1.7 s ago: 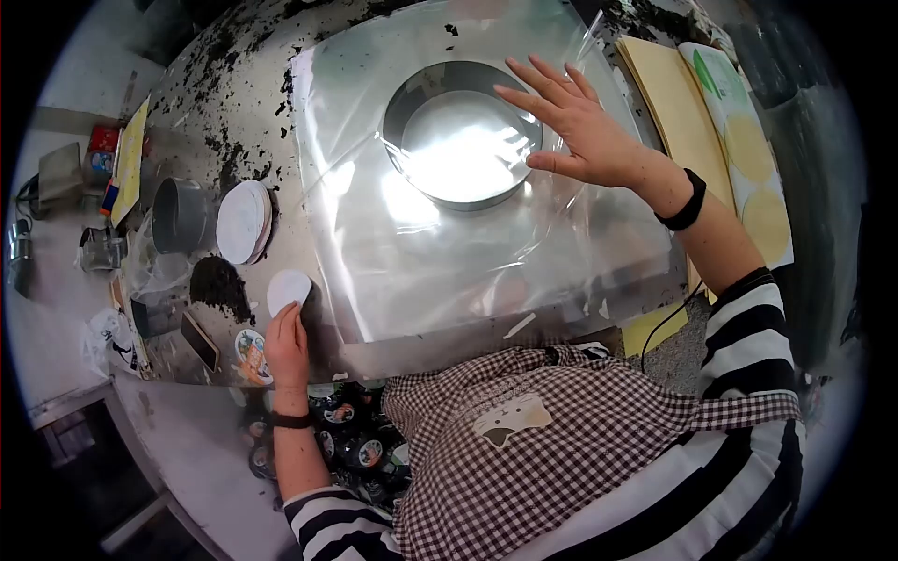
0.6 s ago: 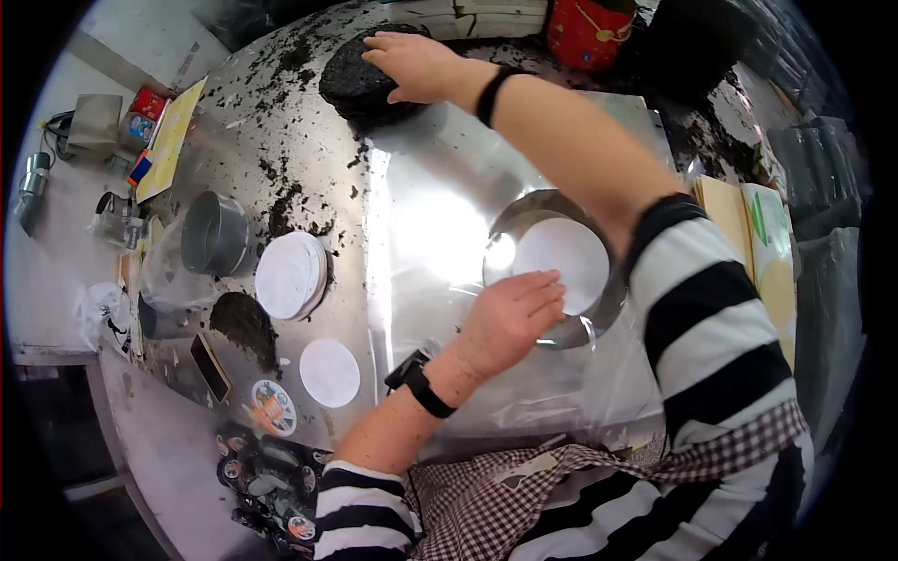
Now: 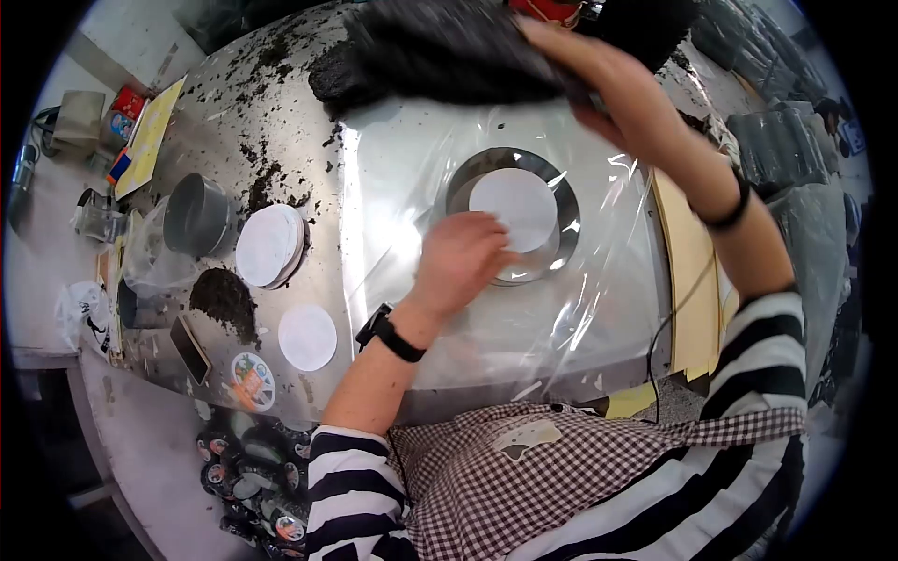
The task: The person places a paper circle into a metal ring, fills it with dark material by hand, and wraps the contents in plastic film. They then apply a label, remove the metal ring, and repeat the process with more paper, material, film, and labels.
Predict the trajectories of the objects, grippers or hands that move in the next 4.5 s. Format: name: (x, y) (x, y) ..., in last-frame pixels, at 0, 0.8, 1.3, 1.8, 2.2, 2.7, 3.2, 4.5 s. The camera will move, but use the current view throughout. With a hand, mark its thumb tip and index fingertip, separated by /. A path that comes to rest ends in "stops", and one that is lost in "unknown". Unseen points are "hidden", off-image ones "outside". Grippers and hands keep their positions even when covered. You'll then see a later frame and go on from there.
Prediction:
dark seaweed disc: (463, 53) (506, 217) (510, 237) (514, 237) hidden hidden hidden hidden
dark seaweed disc: (344, 79) (344, 79) (344, 79) (349, 53) (481, 213) (511, 234) (514, 226) (526, 238)
clear plastic film sheet: (498, 238) (498, 238) (498, 238) (498, 238) (498, 238) (498, 238) (512, 232) (499, 210)
left hand: (502, 250)/(502, 240) (501, 265)/(500, 180) (491, 290)/(498, 197) (488, 282)/(503, 198) (383, 167)/(382, 150) (505, 268)/(506, 199) (540, 249)/(534, 182) (393, 160)/(405, 153)
right hand: (568, 89)/(531, 35) (536, 263)/(506, 198) (551, 208)/(541, 191) (380, 44)/(363, 37) (555, 241)/(527, 197) (526, 245)/(518, 212) (559, 196)/(566, 164) (522, 248)/(515, 207)

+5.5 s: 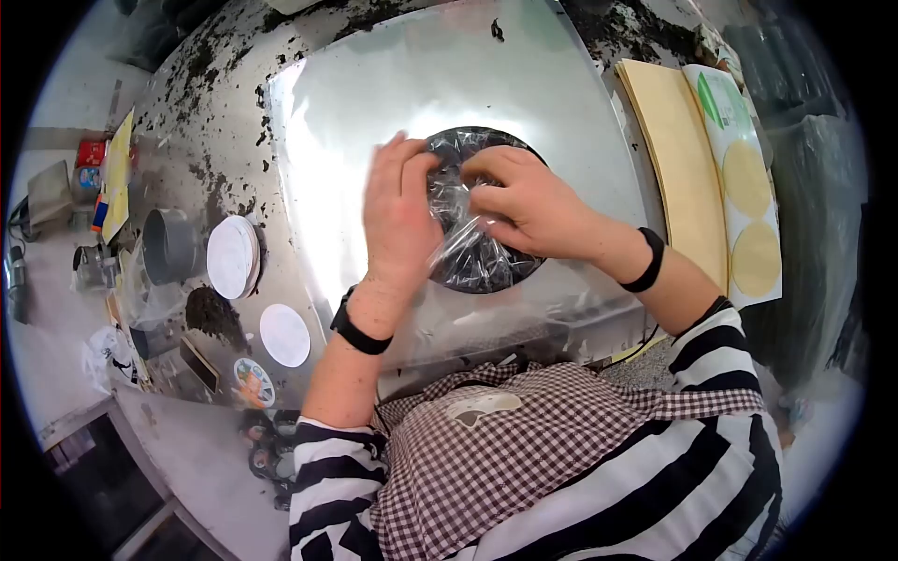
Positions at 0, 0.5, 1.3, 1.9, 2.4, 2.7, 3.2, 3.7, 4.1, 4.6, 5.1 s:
metal ring mold: (480, 209) (480, 209) (480, 209) (480, 209) (480, 209) (444, 246) (535, 339) (582, 179) (572, 187) (428, 187) (428, 187)
clear plastic film sheet: hidden hidden hidden hidden hidden hidden hidden (459, 230) (455, 224) (464, 202) (457, 189)
round green and white label: (721, 102) (721, 102) (823, 110) (452, 215) (441, 210) (431, 262) (459, 322) hidden hidden hidden hidden
left hand: (440, 199)/(434, 159) (527, 238)/(509, 159) (499, 208)/(496, 148) (504, 225)/(499, 161) (490, 233)/(460, 153) (492, 271)/(487, 210) (529, 510)/(583, 472) (387, 389)/(383, 370) (393, 318)/(394, 316) (388, 352)/(394, 351) (315, 340)/(297, 327)
right hand: (483, 228)/(479, 202) (540, 247)/(517, 225) (806, 133)/(802, 115) (480, 237)/(463, 155) (454, 214)/(428, 164) (515, 228)/(484, 181) (640, 336)/(655, 311) (642, 169)/(635, 123) (594, 257)/(599, 239) (497, 322)/(486, 311) (641, 204)/(633, 163)

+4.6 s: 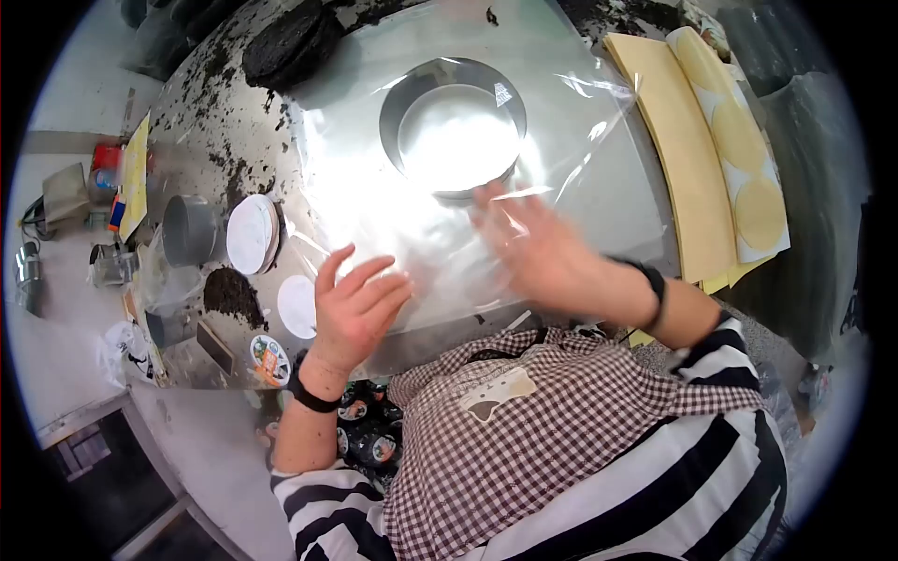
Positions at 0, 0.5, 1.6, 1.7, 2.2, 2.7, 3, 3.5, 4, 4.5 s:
white paper circle: (299, 306) (297, 304) (454, 110) (450, 116) hidden hidden hidden hidden hidden hidden
dark seaweed disc: (289, 42) (289, 42) outside (392, 4) (450, 127) (454, 162) (463, 170) (455, 166) hidden hidden
dark seaweed disc: hidden hidden (291, 52) (291, 52) (291, 52) (291, 52) (292, 53) (308, 51) (448, 170) (450, 171)
left hand: (401, 297)/(407, 293) (330, 303)/(313, 289) (459, 148)/(457, 139) (451, 153)/(448, 146) (464, 180)/(423, 94) (468, 219)/(428, 133) (460, 204)/(430, 144) (376, 129)/(378, 119) (457, 204)/(426, 134) (462, 201)/(433, 141)
right hand: (507, 265)/(495, 255) (633, 149)/(621, 114) outside (528, 10)/outside (501, 152)/(460, 98) (473, 155)/(457, 130) (332, 60)/(288, 51) (404, 31)/outside (485, 176)/(445, 143) (472, 178)/(448, 145)

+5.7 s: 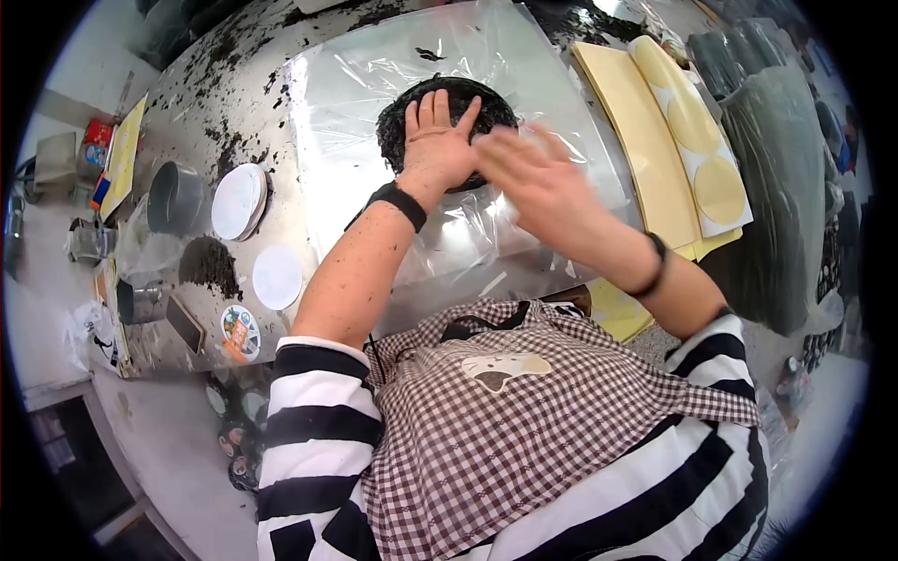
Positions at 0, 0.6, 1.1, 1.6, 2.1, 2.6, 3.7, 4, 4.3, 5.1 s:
dark seaweed disc: (448, 135) (445, 140) (449, 147) (451, 141) (464, 147) (463, 135) (472, 142) stops
clear plastic film sheet: (452, 154) (441, 135) (428, 131) (428, 123) (461, 142) (465, 143) (473, 145) stops
round green and white label: hidden hidden hidden hidden hidden hidden (714, 195) (717, 197) (711, 198) (474, 123)
left hand: (484, 139)/(475, 98) (476, 139)/(457, 92) (391, 156)/(359, 126) (439, 131)/(375, 93) (414, 127)/(423, 101) (485, 142)/(463, 84) (483, 143)/(488, 99) (488, 143)/(490, 98) (488, 146)/(493, 100) (486, 134)/(482, 105)
right hand: (511, 190)/(489, 165) (466, 165)/(463, 107) (453, 167)/(426, 114) (450, 163)/(433, 117) (498, 112)/(457, 83) (492, 140)/(482, 111) (696, 211)/(703, 200) (701, 210)/(706, 203) (693, 213)/(696, 209) (535, 151)/(509, 107)

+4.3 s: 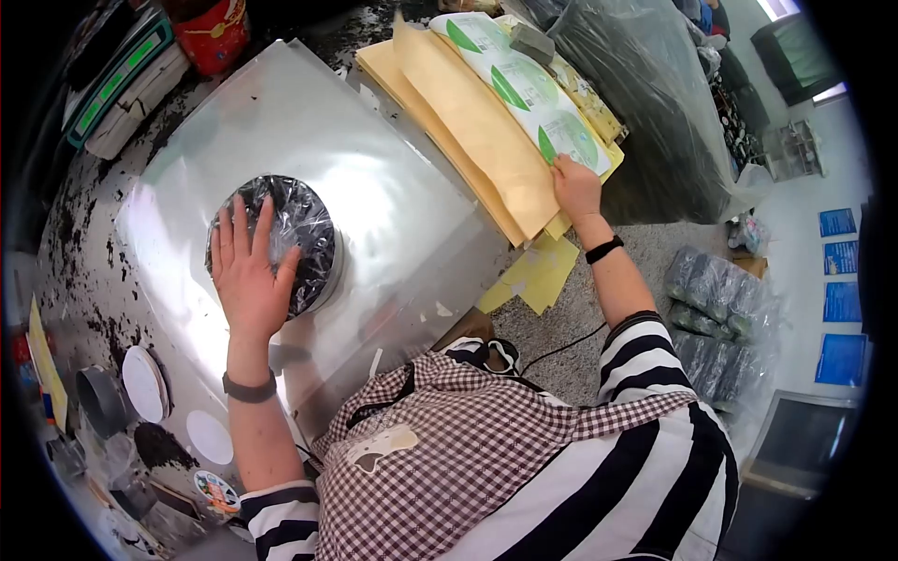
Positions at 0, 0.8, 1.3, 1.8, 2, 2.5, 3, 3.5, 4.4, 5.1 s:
metal ring mold: (278, 250) (278, 250) (278, 250) (285, 264) (267, 295) (365, 290) (372, 181) (376, 180) (235, 239) (235, 239)
clear plastic film sheet: hidden hidden hidden hidden hidden (238, 299) (238, 299) (247, 249) (265, 249) (273, 249)
round green and white label: (570, 143) (253, 251) (225, 255) (255, 267) (259, 298) (218, 363) (218, 363) hidden hidden hidden
left hand: (288, 250)/(267, 201) (273, 250)/(258, 217) (240, 282)/(207, 239) (309, 278)/(277, 220) (303, 297)/(274, 247) (418, 507)/(434, 463) (281, 424)/(269, 420) (288, 394)/(280, 388) (279, 413)/(277, 406) (226, 458)/(216, 453)
right hand: (556, 168)/(558, 162) (330, 234)/(277, 211) (243, 284)/(216, 221) (295, 214)/(274, 191) (298, 253)/(251, 242) (459, 247)/(402, 229) (388, 199)/(374, 170) (399, 249)/(398, 233) (427, 413)/(402, 398) (303, 117)/(292, 109)

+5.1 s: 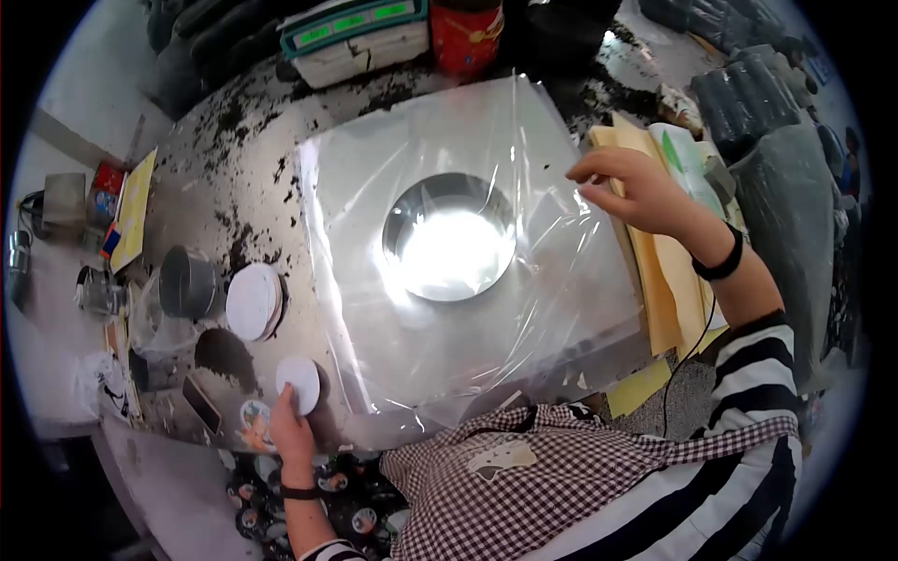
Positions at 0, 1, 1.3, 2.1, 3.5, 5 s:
white paper circle: (296, 384) (455, 232) (454, 230) hidden hidden hidden
dark seaweed disc: hidden (316, 107) (316, 104) (444, 231) (438, 270) hidden
dark seaweed disc: hidden (317, 133) (317, 133) (317, 133) hidden (457, 254)
left hand: (299, 407)/(293, 398) (460, 276)/(442, 259) (460, 276)/(440, 262) (458, 279)/(422, 197) (460, 242)/(449, 214) (475, 259)/(450, 233)
right hand: (593, 189)/(582, 175) (342, 122)/(323, 102) (348, 110)/(336, 100) (497, 260)/(456, 212) (350, 68)/(316, 32) (479, 263)/(466, 243)

